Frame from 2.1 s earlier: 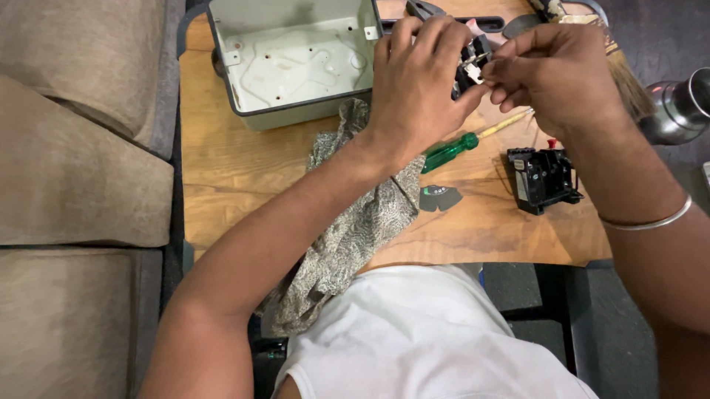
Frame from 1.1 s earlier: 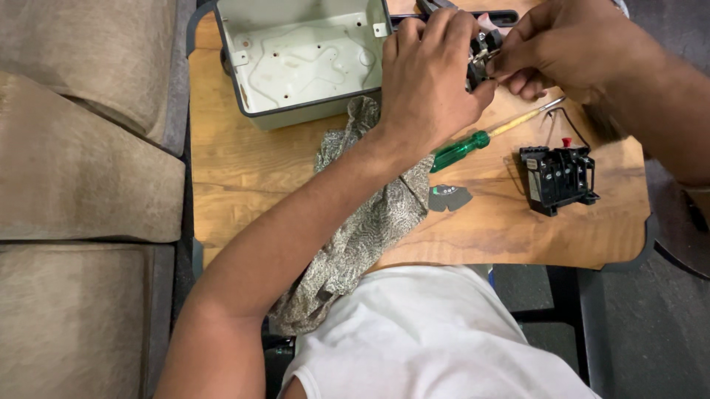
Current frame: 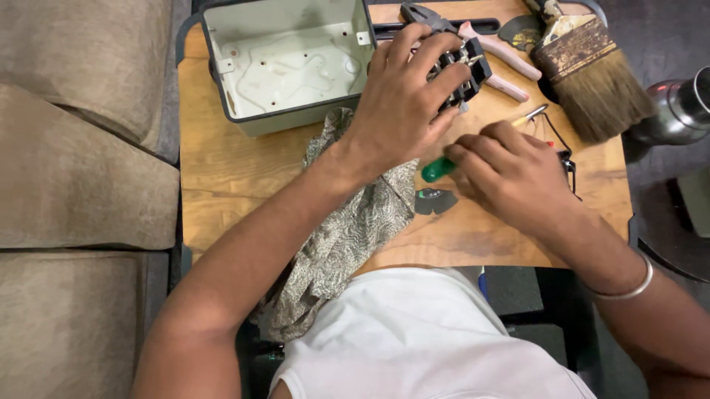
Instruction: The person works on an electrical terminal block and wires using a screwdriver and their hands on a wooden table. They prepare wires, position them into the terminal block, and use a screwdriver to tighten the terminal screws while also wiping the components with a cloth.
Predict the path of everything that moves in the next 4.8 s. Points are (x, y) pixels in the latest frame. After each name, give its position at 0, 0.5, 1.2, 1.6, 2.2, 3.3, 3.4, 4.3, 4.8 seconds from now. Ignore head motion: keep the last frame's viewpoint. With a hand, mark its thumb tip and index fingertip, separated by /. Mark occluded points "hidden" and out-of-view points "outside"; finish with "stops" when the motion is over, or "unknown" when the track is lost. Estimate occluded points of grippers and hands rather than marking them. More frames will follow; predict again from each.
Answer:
black terminal block: (461, 71) (457, 71) (453, 71) (450, 71) (451, 74) (458, 77) (456, 77) (426, 86) (426, 86)
green-handled screwdriver: (484, 142) (590, 164) (519, 177) (543, 169) (541, 192) (559, 64) (545, 52) (538, 128) (473, 114)
grey metal enclosure box: (290, 63) (290, 63) (290, 63) (290, 63) (290, 63) (290, 63) (290, 63) (290, 63) (251, 74)
left hand: (457, 114)/(462, 71) (453, 115)/(460, 75) (452, 113)/(457, 74) (453, 111)/(456, 77) (451, 114)/(454, 75) (456, 118)/(461, 72) (460, 119)/(459, 65) (329, 143)/(303, 92) (283, 137)/(279, 133)
right hand: (456, 174)/(453, 150) (599, 182)/(669, 169) (514, 201)/(590, 229) (555, 175)/(626, 191) (544, 205)/(597, 228) (558, 60)/(615, 26) (550, 34)/(566, 23) (538, 136)/(558, 129) (469, 179)/(446, 151)

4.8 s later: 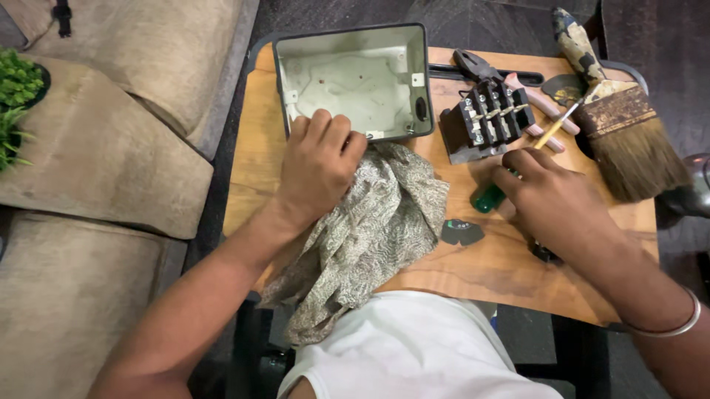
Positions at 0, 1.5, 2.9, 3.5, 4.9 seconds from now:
green-handled screwdriver: (532, 149) (549, 170) stops
patterned grey cloth: (364, 233) (364, 233) (364, 233) (366, 235) (379, 255)
small metal contact plate: hidden hidden (558, 141) (495, 176) (438, 172)
left hand: (352, 145)/(349, 141) (354, 172)/(351, 167) (369, 166)/(365, 153) (370, 177)/(368, 174) (429, 175)/(429, 194)
right hand: (518, 210)/(499, 180) (382, 116)/(377, 111) (574, 141)/(576, 128) (507, 177)/(512, 186) (448, 199)/(455, 168)

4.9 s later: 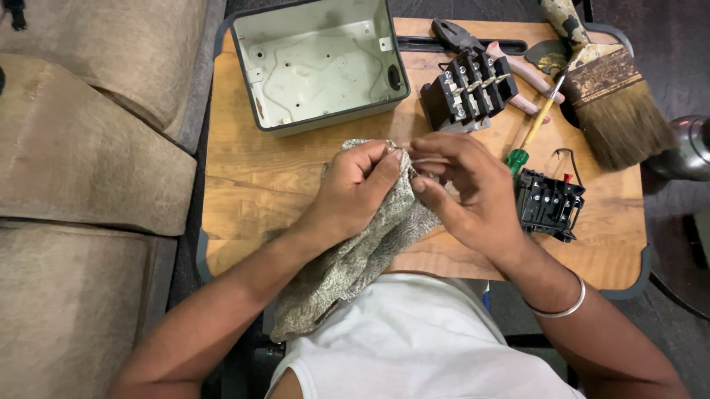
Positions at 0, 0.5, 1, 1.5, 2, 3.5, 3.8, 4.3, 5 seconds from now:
small metal contact plate: (406, 153) (411, 156) (416, 158) (420, 160) (424, 156) hidden hidden (414, 157) (421, 158)
left hand: (399, 158)/(401, 177) (406, 165)/(413, 160) (406, 154)/(416, 156) (405, 155)/(408, 148) (406, 155)/(416, 149) (408, 155)/(415, 155) (408, 158)/(412, 156) (399, 150)/(411, 152) (410, 155)/(406, 148)
right hand: (418, 181)/(423, 148) (414, 181)/(416, 151) (416, 175)/(419, 154) (424, 168)/(429, 163) (434, 163)/(433, 162) (415, 180)/(434, 168) (417, 177)/(433, 178) (424, 168)/(422, 167) (426, 164)/(411, 162)

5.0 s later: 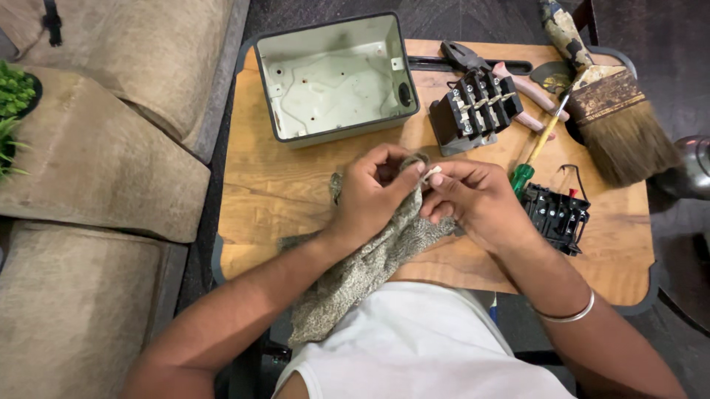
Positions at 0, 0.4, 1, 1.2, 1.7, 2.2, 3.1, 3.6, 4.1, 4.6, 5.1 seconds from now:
black terminal block: (475, 110) (475, 110) (475, 110) (475, 110) (475, 110) (500, 107) (504, 111) (504, 112) (500, 112) (488, 120) (470, 119)
patterned grey cloth: (368, 255) (368, 254) (377, 233) stops
small metal contact plate: (430, 173) (440, 166) (473, 163) (493, 156) (542, 106) (523, 100) (527, 101) (536, 108) (529, 112) hidden hidden
left hand: (420, 169)/(417, 163) (401, 161)/(397, 134) (473, 158)/(461, 164) (486, 153)/(477, 152) (473, 141)/(563, 55) (451, 137)/(544, 63) (470, 148)/(541, 68) (470, 152)/(543, 67) (469, 148)/(538, 64) (448, 133)/(547, 87) (373, 49)/outside
right hand: (436, 178)/(421, 177) (443, 177)/(430, 165) (478, 164)/(486, 159) (512, 150)/(506, 145) (566, 109)/(560, 112) (542, 103)/(541, 115) (545, 100)/(543, 109) (555, 99)/(547, 113) (551, 118)/(534, 119) (524, 132)/(545, 96) (497, 154)/(524, 63)

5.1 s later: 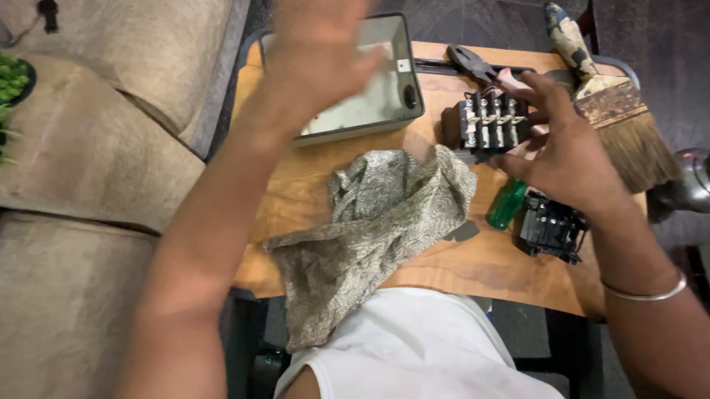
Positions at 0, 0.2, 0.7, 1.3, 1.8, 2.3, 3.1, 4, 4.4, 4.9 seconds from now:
black terminal block: (488, 123) (488, 123) (488, 123) (488, 123) (488, 123) (488, 123) (488, 123) (488, 123) (507, 121) (497, 123)
small silver terminal screw: hidden hidden (345, 133) (340, 129) (359, 117) (383, 101) (427, 115) (527, 113) (552, 127) (520, 124)
left hand: (381, 55)/outside (309, 59)/(261, 2) (290, 86)/(267, 40) (294, 88)/(263, 32) (293, 88)/(263, 33) (297, 86)/(273, 36) (305, 75)/(277, 36) (471, 130)/(475, 104) (491, 162)/(510, 107) (487, 155)/(492, 101)
right hand: (498, 163)/(528, 75) (494, 158)/(516, 70) (407, 92)/(401, 78) (360, 123)/(349, 121) (357, 126)/(362, 123) (404, 100)/(393, 93) (451, 115)/(441, 109) (543, 111)/(532, 111) (571, 127)/(557, 121) (521, 133)/(521, 119)

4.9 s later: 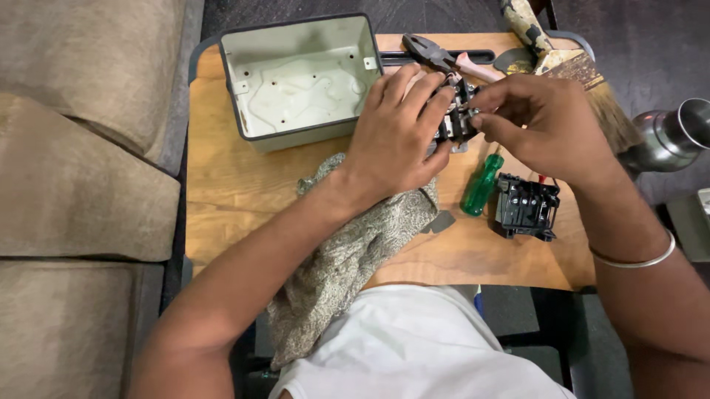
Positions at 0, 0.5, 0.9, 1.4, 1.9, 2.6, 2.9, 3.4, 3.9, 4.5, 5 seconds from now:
green-handled screwdriver: (496, 155) (496, 155) (496, 155) (496, 155) (496, 155) (496, 155) (496, 155) (503, 128) (504, 130) (586, 52) (567, 57)
small silver terminal screw: (473, 113) (452, 124) (446, 120) (447, 119) hidden hidden hidden hidden hidden hidden hidden
left hand: (446, 146)/(444, 90) (445, 146)/(443, 89) (447, 142)/(440, 90) (446, 137)/(437, 90) (447, 139)/(438, 94) (446, 142)/(441, 95) (446, 142)/(440, 95) (447, 134)/(446, 103) (450, 134)/(443, 110) (451, 134)/(449, 117) (449, 134)/(446, 117)
right hand: (478, 120)/(477, 106) (457, 131)/(457, 112) (459, 130)/(454, 114) (462, 125)/(457, 107) (467, 127)/(459, 111) (468, 126)/(458, 116) (473, 124)/(484, 106) (491, 186)/(466, 171) (505, 187)/(468, 178) (652, 28)/outside (613, 35)/(684, 10)

